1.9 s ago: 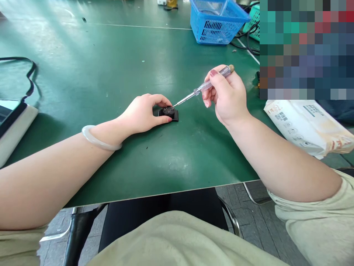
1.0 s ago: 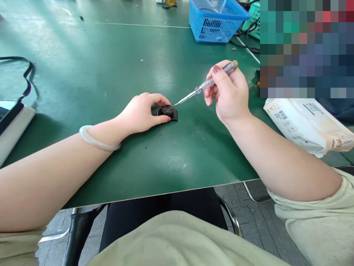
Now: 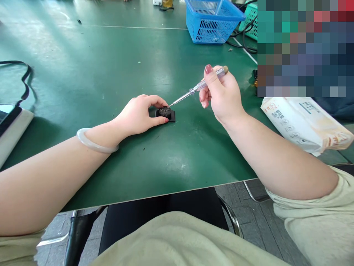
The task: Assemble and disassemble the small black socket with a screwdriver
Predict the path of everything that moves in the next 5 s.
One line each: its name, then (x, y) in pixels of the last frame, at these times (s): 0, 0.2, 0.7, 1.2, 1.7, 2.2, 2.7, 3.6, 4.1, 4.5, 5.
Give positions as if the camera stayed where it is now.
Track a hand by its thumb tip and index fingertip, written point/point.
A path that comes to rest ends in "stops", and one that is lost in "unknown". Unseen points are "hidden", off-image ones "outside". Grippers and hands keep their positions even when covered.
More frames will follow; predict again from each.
clear-handled tester screwdriver: (199, 86) (200, 87) (199, 89) (201, 87) (201, 89) (195, 90) (200, 84) (200, 84) (194, 94) (202, 88) (201, 90)
right hand: (206, 59)/(209, 85) (206, 61)/(209, 85) (200, 66)/(207, 85) (204, 63)/(209, 83) (205, 65)/(210, 84) (199, 67)/(201, 87) (208, 63)/(204, 79) (205, 64)/(204, 79) (192, 79)/(201, 86) (204, 69)/(211, 80) (197, 78)/(209, 86)

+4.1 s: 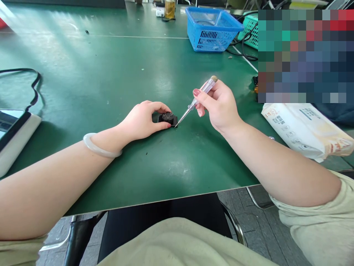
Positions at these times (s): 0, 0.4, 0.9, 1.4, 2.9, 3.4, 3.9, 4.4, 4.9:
clear-handled tester screwdriver: (197, 100) (205, 95) (204, 97) (188, 137) (189, 141) (208, 109) (201, 101) stops
right hand: (195, 87)/(203, 93) (207, 78)/(213, 88) (200, 87)/(211, 93) (174, 143)/(189, 141) (175, 141)/(184, 142) (196, 105)/(197, 117) (190, 100)/(200, 101) (196, 91)/(206, 97) (193, 88)/(206, 98)

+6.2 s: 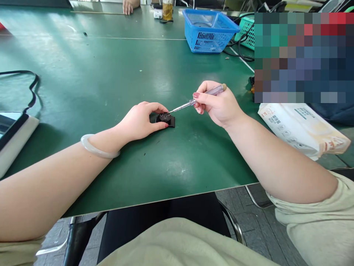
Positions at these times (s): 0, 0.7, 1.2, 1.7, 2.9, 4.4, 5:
clear-handled tester screwdriver: (197, 100) (196, 99) (194, 99) (195, 97) (192, 100) (193, 99) (191, 96)
right hand: (187, 95)/(201, 99) (188, 90)/(198, 97) (190, 85)/(196, 97) (198, 74)/(195, 95) (195, 78)/(194, 97) (194, 78)/(196, 95) (191, 82)/(193, 93)

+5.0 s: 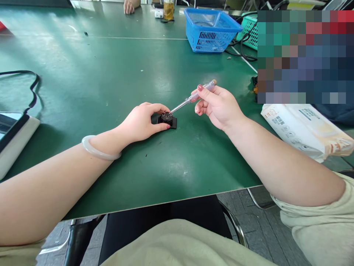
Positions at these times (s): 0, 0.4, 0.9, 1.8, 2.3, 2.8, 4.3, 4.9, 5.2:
clear-handled tester screwdriver: (194, 97) (194, 102) (202, 99) (205, 98) (203, 97) (201, 92) (195, 101) (200, 96) (189, 103)
black socket insert with metal terminals: (167, 118) (168, 118) (168, 119) (167, 118) (167, 118) (167, 118) (170, 118) (172, 135) (172, 135)
right hand: (194, 83)/(195, 93) (193, 87)/(200, 89) (206, 76)/(214, 81) (207, 81)/(215, 87) (201, 79)/(215, 86) (206, 82)/(210, 79) (196, 91)/(204, 89) (199, 85)/(208, 77) (183, 108)/(190, 98)

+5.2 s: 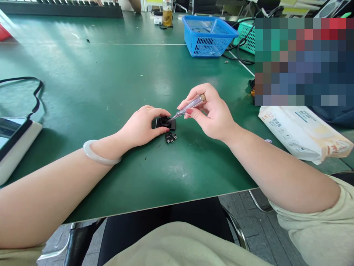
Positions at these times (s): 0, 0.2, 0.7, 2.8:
clear-handled tester screwdriver: (187, 108) (193, 106) (201, 101) (210, 90)
small black socket housing: (164, 123) (164, 124) (164, 123) (75, 111)
left hand: (169, 129)/(170, 118) (168, 129)/(169, 118) (168, 127)/(172, 118) (70, 83)/(48, 87)
right hand: (181, 113)/(188, 102) (192, 102)/(197, 94) (200, 92)/(206, 89) (221, 78)/(220, 76)

